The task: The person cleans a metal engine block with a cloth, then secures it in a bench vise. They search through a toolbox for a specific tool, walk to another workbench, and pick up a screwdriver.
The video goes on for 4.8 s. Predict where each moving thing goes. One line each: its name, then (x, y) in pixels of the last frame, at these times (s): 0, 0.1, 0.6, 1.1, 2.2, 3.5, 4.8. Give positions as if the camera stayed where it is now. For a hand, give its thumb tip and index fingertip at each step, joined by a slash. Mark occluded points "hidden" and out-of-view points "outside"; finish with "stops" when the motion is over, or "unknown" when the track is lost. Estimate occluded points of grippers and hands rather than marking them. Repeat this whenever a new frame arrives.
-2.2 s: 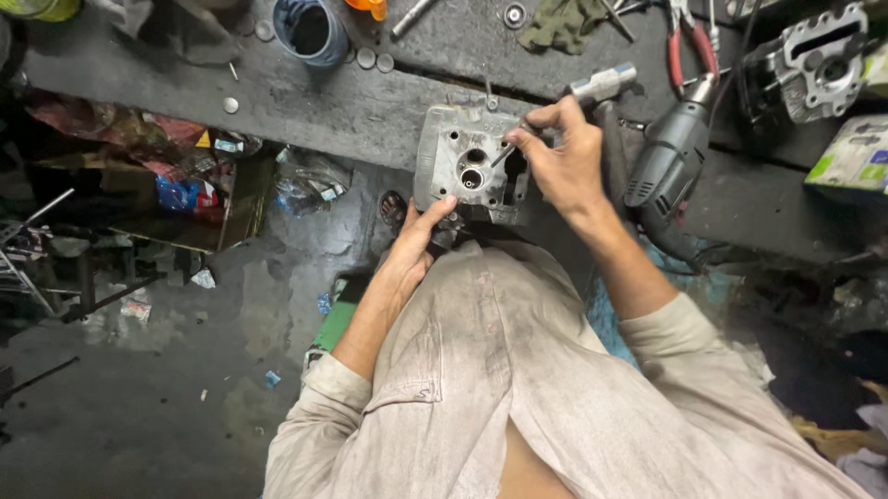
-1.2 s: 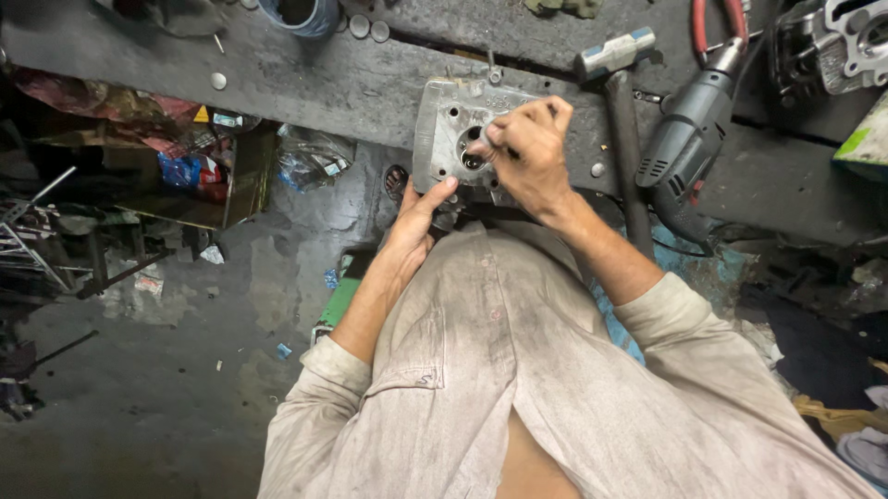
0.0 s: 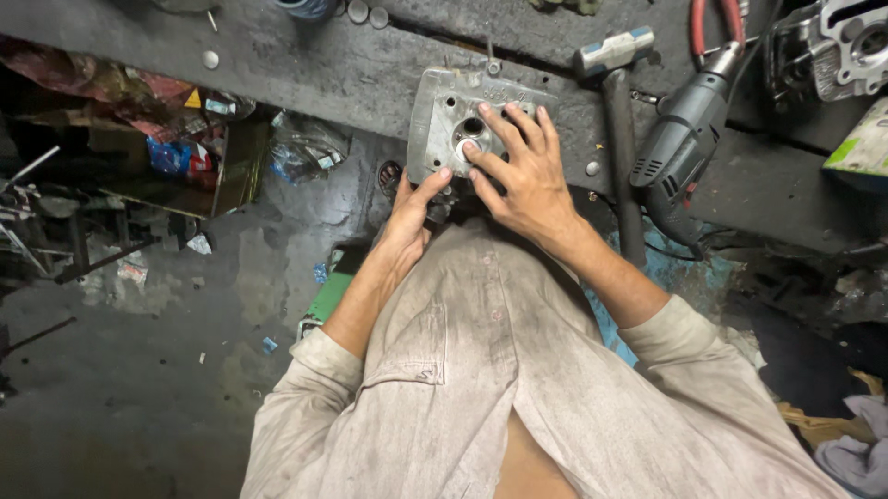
grey metal engine cylinder head: (469, 133) (471, 132) (468, 130) (480, 133) (466, 133) (526, 44) (543, 49)
small steel engine valve: (469, 150) (469, 148) hidden hidden (477, 131) hidden hidden
left hand: (446, 172)/(435, 152) (446, 173)/(436, 152) (446, 172)/(432, 153) (446, 172)/(432, 153) (444, 172)/(436, 153) (459, 79)/outside (527, 115)/outside
right hand: (474, 177)/(470, 150) (474, 175)/(468, 148) (453, 155)/(454, 126) unknown

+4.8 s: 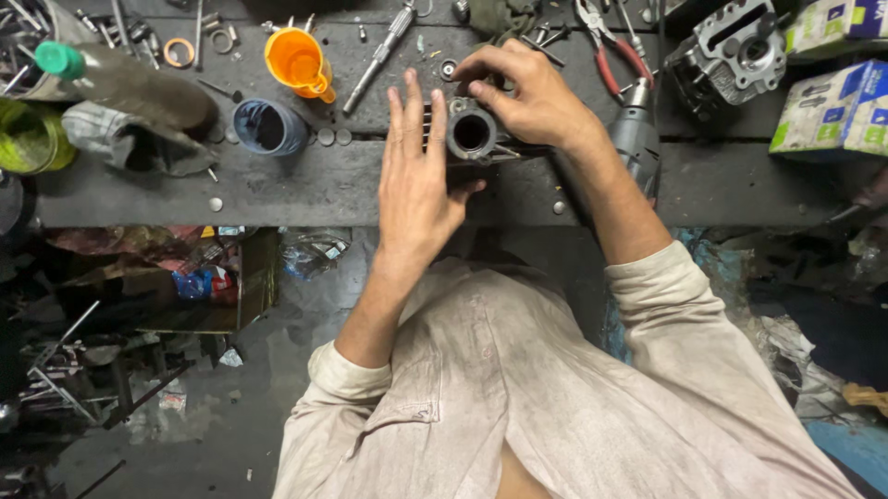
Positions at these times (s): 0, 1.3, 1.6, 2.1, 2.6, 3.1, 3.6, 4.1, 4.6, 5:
grey metal engine cylinder head: (475, 133) (477, 119) (479, 115) (477, 121) (477, 121) (470, 130) (447, 157) (440, 200) (455, 204) (459, 207)
left hand: (479, 184)/(436, 87) (469, 166)/(450, 72) (470, 168)/(452, 72) (492, 191)/(448, 74) (491, 191)/(448, 74) (486, 191)/(446, 80) (439, 186)/(376, 136) (382, 248)/(418, 231) (428, 253)/(434, 244) (431, 251)/(436, 241)
right hand: (474, 92)/(460, 74) (476, 79)/(464, 64) (476, 79)/(465, 56) (478, 81)/(458, 33) (478, 82)/(455, 53) (473, 87)/(449, 53) (455, 115)/(434, 94) (447, 231)/(437, 200) (437, 277)/(447, 222) (468, 277)/(475, 268)

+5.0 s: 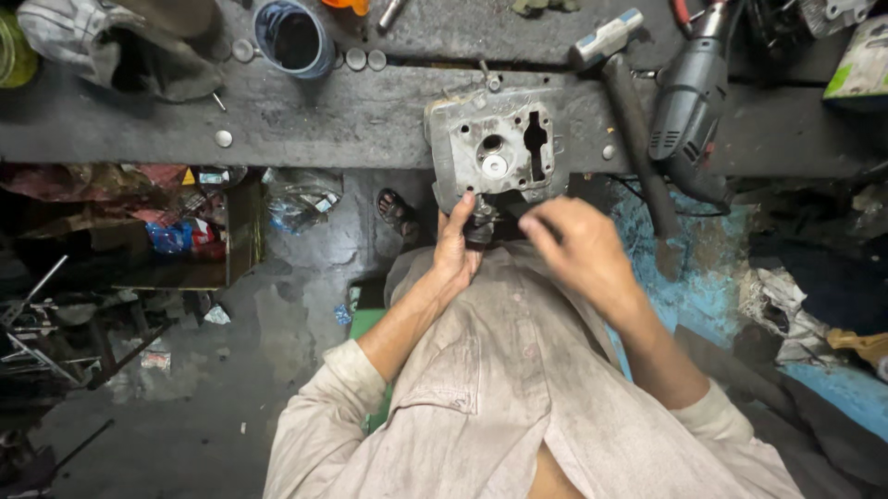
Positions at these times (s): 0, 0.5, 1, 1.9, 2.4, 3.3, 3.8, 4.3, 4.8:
grey metal engine cylinder head: (497, 150) (467, 146) (490, 143) (488, 142) (482, 144) (149, 227) (82, 218) (58, 229) (38, 228)
left hand: (467, 198)/(466, 188) (467, 195)/(465, 181) (455, 190)/(456, 184) (468, 222)/(461, 214) (430, 233)/(418, 215) (55, 277)/(70, 246) (35, 308)/(50, 249) (62, 308)/(60, 264) (34, 307)/(48, 268)
right hand: (522, 224)/(527, 216) (503, 128)/(509, 78) outside outside (506, 73)/(513, 74) (201, 219)/(193, 194) (130, 215)/(122, 187) (92, 245)/(82, 205) (63, 252)/(65, 216)

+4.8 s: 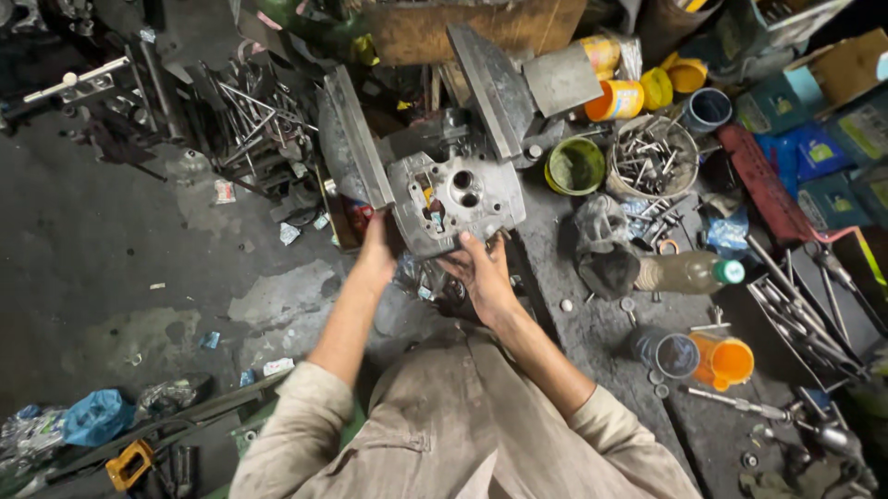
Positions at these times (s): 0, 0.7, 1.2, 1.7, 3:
grey metal engine cylinder head: (457, 201) (459, 204) (464, 207) (467, 233) (475, 235)
steel rod handle of the bench vise: hidden hidden (358, 228) (307, 188) (326, 193)
left hand: (380, 196)/(406, 192) (343, 130)/(340, 115) (384, 242)/(389, 249) (277, 113)/(244, 84) (362, 215)/(367, 191)
right hand: (466, 237)/(476, 220) (468, 239)/(474, 227) (472, 245)/(481, 227) (479, 270)/(487, 249) (485, 266)/(492, 262)

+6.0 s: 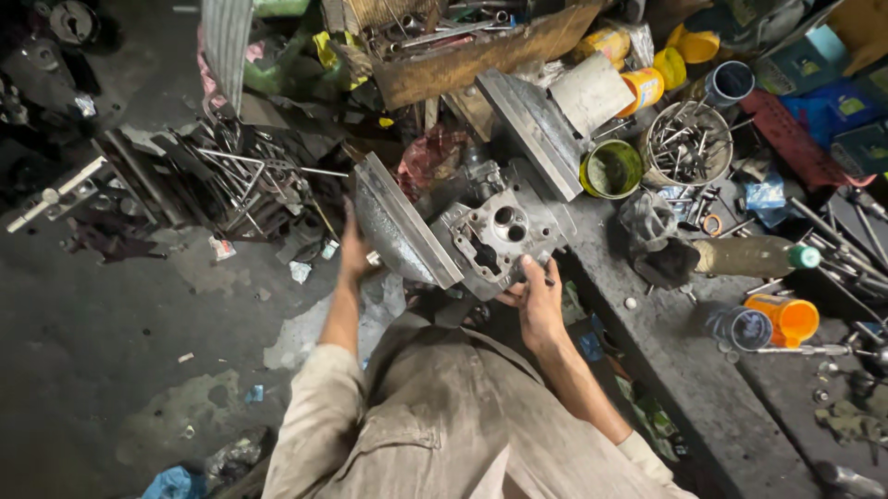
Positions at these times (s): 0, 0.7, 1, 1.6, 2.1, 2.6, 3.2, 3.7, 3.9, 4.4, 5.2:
grey metal engine cylinder head: (502, 236) (492, 221) (475, 200) (462, 184) (467, 188) (463, 183) (462, 184) (483, 182) (490, 184) (499, 187) (496, 176)
steel rod handle of the bench vise: (364, 249) (354, 245) (378, 305) (344, 234) (353, 253) (346, 243) (376, 266) (406, 265) (416, 265) (410, 260) (402, 253)
left hand: (381, 233)/(349, 194) (361, 226)/(337, 191) (380, 310)/(338, 259) (306, 212)/(331, 197) (427, 277)/(416, 276) (258, 144)/(311, 134) (461, 309)/(459, 305) (441, 276)/(454, 285) (445, 264)/(455, 288) (419, 233)/(435, 249) (399, 238)/(415, 236)
right hand: (527, 260)/(526, 249) (518, 248)/(521, 239) (497, 229)/(509, 222) (489, 213)/(500, 208) (490, 217)/(507, 207) (485, 212)/(503, 201) (487, 219)/(507, 204) (505, 209)/(531, 203) (511, 206)/(527, 193) (515, 191)/(528, 185) (510, 185)/(514, 182)

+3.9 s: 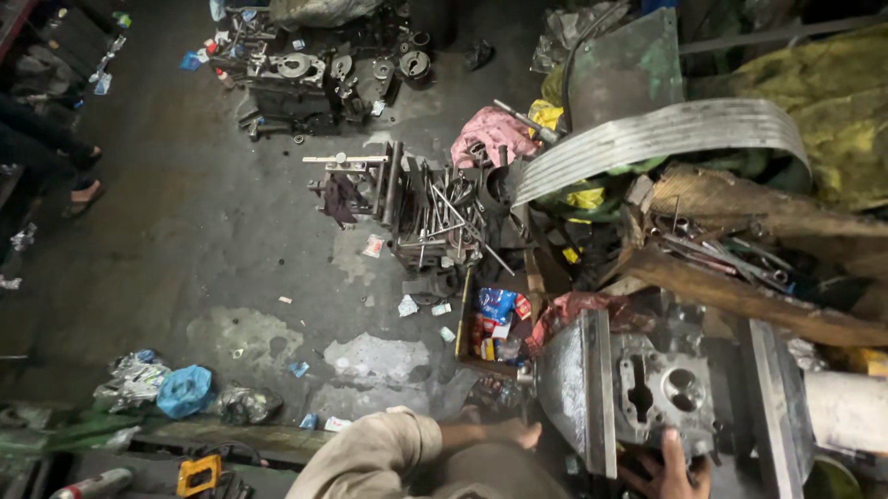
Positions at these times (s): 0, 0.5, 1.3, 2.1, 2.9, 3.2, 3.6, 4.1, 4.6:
grey metal engine cylinder head: (663, 394) (667, 402) (669, 388) (690, 351) (683, 380) (676, 385) (669, 385) (635, 375) (640, 374)
steel rod handle of the bench vise: (526, 395) (525, 388) (524, 376) (528, 375) (536, 369) (531, 369) (525, 370) hidden hidden
left hand: (555, 419)/(544, 446) (549, 372)/(551, 395) (533, 363)/(545, 372) (509, 348)/(544, 355) (529, 334)/(545, 341) (532, 333)/(536, 343) (535, 339)/(536, 347) (552, 348)/(549, 358) (565, 423)/(552, 426)
right hand: (673, 432)/(689, 428) (682, 419)/(692, 420) (679, 409)/(678, 405) (693, 385)/(680, 373) (695, 433)/(675, 419) (689, 439)/(672, 433) (678, 438)/(678, 432) (637, 427)/(670, 427) (646, 430)/(685, 438)

